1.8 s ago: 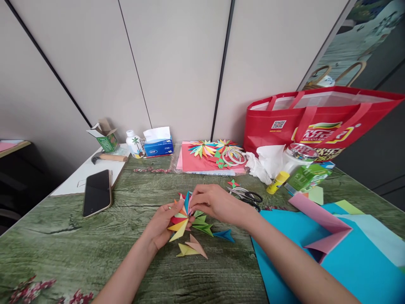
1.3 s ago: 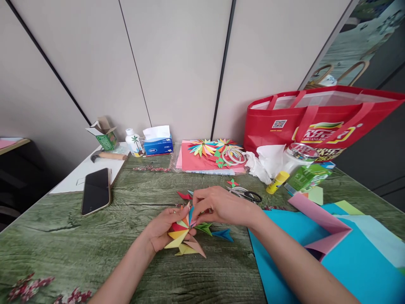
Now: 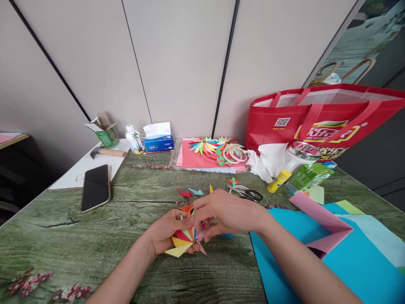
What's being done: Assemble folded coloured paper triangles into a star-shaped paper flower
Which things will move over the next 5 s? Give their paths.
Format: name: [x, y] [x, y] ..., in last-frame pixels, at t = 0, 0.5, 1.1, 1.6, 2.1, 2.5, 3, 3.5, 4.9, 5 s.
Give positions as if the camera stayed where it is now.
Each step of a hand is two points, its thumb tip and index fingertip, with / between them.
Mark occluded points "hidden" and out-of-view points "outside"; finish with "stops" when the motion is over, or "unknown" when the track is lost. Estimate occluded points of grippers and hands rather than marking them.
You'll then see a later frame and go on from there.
multicoloured paper star flower: [187, 236] [186, 235] [186, 235] [186, 218] [184, 214] [185, 213] [184, 212] [184, 212] [183, 223] [184, 224]
left hand: [197, 221]/[200, 229] [197, 219]/[198, 228] [197, 218]/[199, 228] [191, 203]/[191, 211] [189, 201]/[189, 206] [190, 201]/[188, 205] [190, 200]/[189, 206] [188, 199]/[187, 205] [190, 204]/[194, 214] [191, 205]/[194, 214]
right hand: [203, 242]/[198, 235] [200, 240]/[196, 235] [200, 240]/[196, 237] [199, 211]/[201, 216] [195, 206]/[195, 211] [194, 206]/[198, 213] [195, 205]/[199, 210] [194, 206]/[196, 211] [198, 214]/[198, 218] [199, 216]/[199, 219]

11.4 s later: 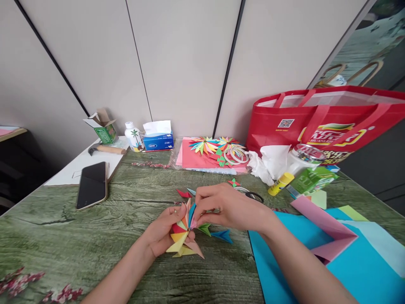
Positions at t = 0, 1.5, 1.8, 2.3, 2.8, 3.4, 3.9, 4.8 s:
multicoloured paper star flower: [183, 228] [181, 217] [188, 197] [181, 203] [176, 204] [172, 205] stops
left hand: [187, 206]/[191, 219] [184, 198]/[195, 203] [150, 190]/[190, 188] [189, 204]/[190, 210] [184, 206]/[182, 217] [183, 207]/[184, 212] [183, 207]/[184, 205] [182, 206]/[184, 206]
right hand: [198, 225]/[194, 225] [198, 202]/[193, 205] [203, 188]/[203, 190] [199, 195]/[200, 198] [195, 199]/[188, 200] [196, 202]/[187, 203] [196, 204]/[187, 202] [196, 208]/[186, 201]

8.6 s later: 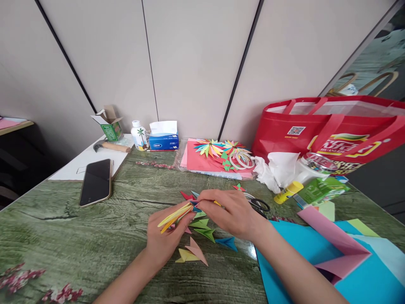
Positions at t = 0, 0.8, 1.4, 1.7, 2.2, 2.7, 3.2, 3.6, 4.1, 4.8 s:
multicoloured paper star flower: [180, 214] [178, 204] [195, 230] [178, 199] [194, 220] [196, 198] [168, 189] [171, 191] [172, 192] [176, 194]
light blue folded paper triangle: hidden [173, 236] [173, 236] [173, 236] [173, 236] [173, 236] [173, 236] [171, 233] [200, 212] [207, 187]
left hand: [192, 215]/[193, 207] [185, 203]/[184, 207] [195, 232]/[196, 231] [179, 198]/[184, 202] [193, 224]/[203, 211] [173, 188]/[186, 185] [173, 187]/[174, 186] [175, 187]/[177, 190] [171, 185]/[178, 188] [185, 198]/[183, 196]
right hand: [206, 208]/[199, 207] [209, 204]/[205, 208] [211, 198]/[209, 206] [234, 179]/[231, 179] [207, 208]/[197, 187] [206, 195]/[204, 175] [197, 202]/[192, 199] [179, 250]/[171, 247] [197, 211]/[193, 212] [202, 199]/[197, 191]

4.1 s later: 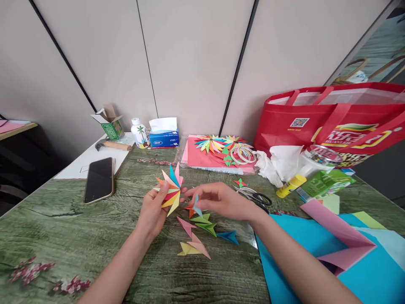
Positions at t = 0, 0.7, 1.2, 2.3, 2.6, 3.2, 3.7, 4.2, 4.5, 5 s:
multicoloured paper star flower: [171, 188] [176, 189] [178, 195] [180, 196] [179, 197] [178, 197] [178, 199] stops
light blue folded paper triangle: [197, 206] [204, 181] [200, 181] [196, 184] [196, 182] [191, 182] [191, 185] stops
left hand: [170, 181]/[178, 184] [185, 193]/[183, 191] [185, 194]/[184, 196] [185, 193]/[184, 197] [186, 194]/[184, 198] [184, 192]/[182, 196] [185, 195]/[183, 197] stops
right hand: [196, 206]/[192, 207] [202, 194]/[197, 186] [198, 190]/[198, 187] [193, 193]/[192, 189] [194, 192]/[200, 185] [193, 194]/[189, 193] [190, 195]/[192, 194] [190, 197]/[194, 196] [189, 198]/[195, 190] [189, 197]/[195, 195]

